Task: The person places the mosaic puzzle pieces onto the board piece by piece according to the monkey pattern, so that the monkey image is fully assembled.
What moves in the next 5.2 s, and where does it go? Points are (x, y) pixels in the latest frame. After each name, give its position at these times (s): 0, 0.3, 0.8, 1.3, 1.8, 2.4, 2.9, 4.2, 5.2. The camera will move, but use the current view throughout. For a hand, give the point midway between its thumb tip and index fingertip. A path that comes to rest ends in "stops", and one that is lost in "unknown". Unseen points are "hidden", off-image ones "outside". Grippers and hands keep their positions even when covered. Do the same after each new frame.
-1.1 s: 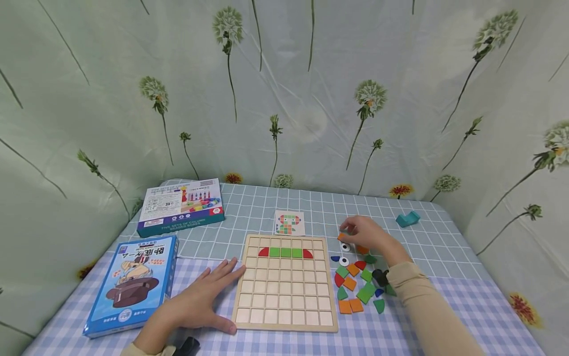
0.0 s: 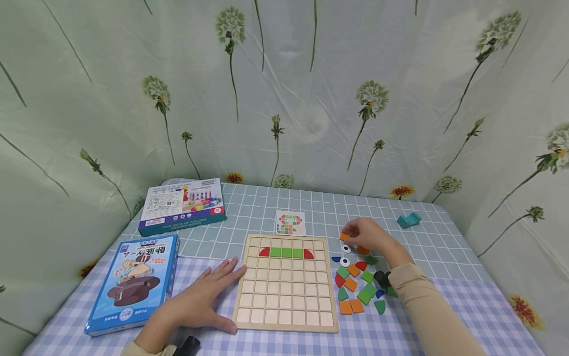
orange square tile: (345, 236) (344, 236) (321, 239) (293, 248) (273, 256) (265, 260) stops
right hand: (342, 241) (340, 240) (317, 243) (289, 253) (269, 259) (260, 264) (259, 265) (257, 267) (310, 262)

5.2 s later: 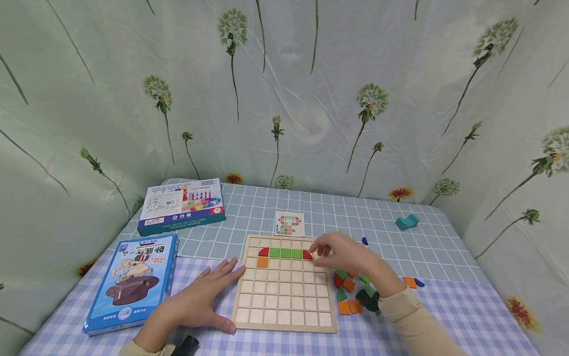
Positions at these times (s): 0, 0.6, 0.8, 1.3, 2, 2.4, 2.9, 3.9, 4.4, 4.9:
red quarter-circle tile: (339, 282) (339, 282) (339, 282) (338, 279) (339, 281) (338, 281) (324, 272) (265, 271) (261, 272) (261, 272)
right hand: (309, 262) (333, 286) (333, 287) (333, 286) (337, 289) (337, 289) (322, 279) (264, 276) (259, 277) (257, 278)

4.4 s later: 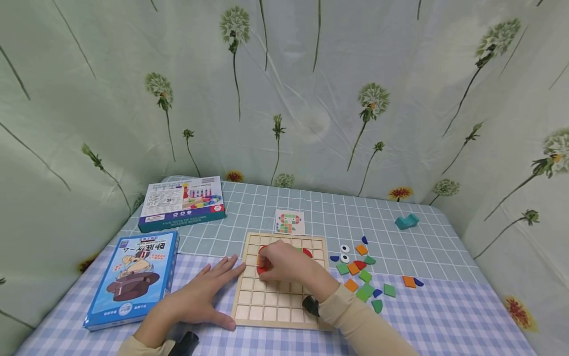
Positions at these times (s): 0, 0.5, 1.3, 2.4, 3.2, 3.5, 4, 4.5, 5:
light green square tile: (365, 276) (365, 276) (365, 276) (365, 276) (365, 276) (366, 274) (369, 273) (361, 267) (317, 263)
right hand: (259, 275) (258, 276) (266, 272) (363, 276) (365, 279) (365, 279) (368, 279) (359, 274) (316, 270)

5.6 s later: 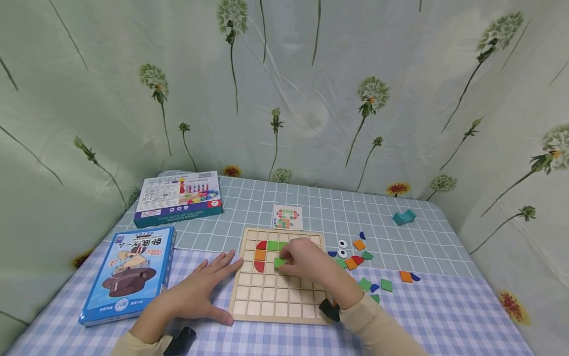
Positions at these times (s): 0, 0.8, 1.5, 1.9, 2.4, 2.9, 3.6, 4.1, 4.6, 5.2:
right hand: (277, 268) (268, 272) (259, 270) (260, 269) (298, 264) (341, 265) (358, 270) (345, 266) (339, 267) (337, 270)

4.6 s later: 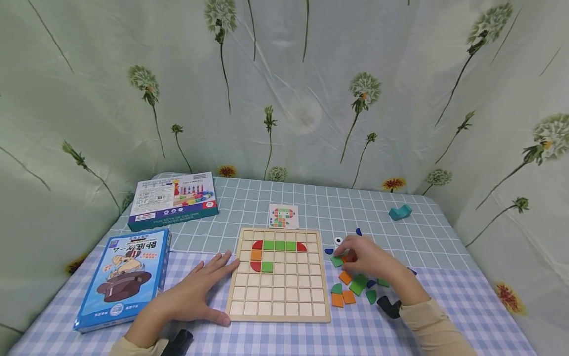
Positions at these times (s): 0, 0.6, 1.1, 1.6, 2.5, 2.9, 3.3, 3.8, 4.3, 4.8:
darker green square tile: (337, 261) (336, 262) (336, 263) (332, 260) (300, 263) (292, 266) stops
right hand: (335, 265) (333, 267) (333, 268) (328, 264) (297, 269) (288, 270) (288, 271) (290, 268) (337, 257) (349, 261)

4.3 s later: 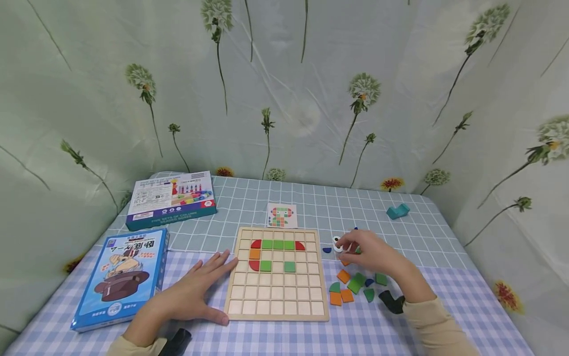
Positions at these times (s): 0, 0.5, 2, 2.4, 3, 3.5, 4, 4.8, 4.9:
red quarter-circle tile: hidden (352, 255) (356, 258) (357, 260) (355, 262) (354, 258) (324, 258) (303, 266) (302, 266)
right hand: (335, 256) (347, 260) (351, 262) (355, 265) (350, 268) (349, 264) (321, 263) (299, 270) (299, 271)

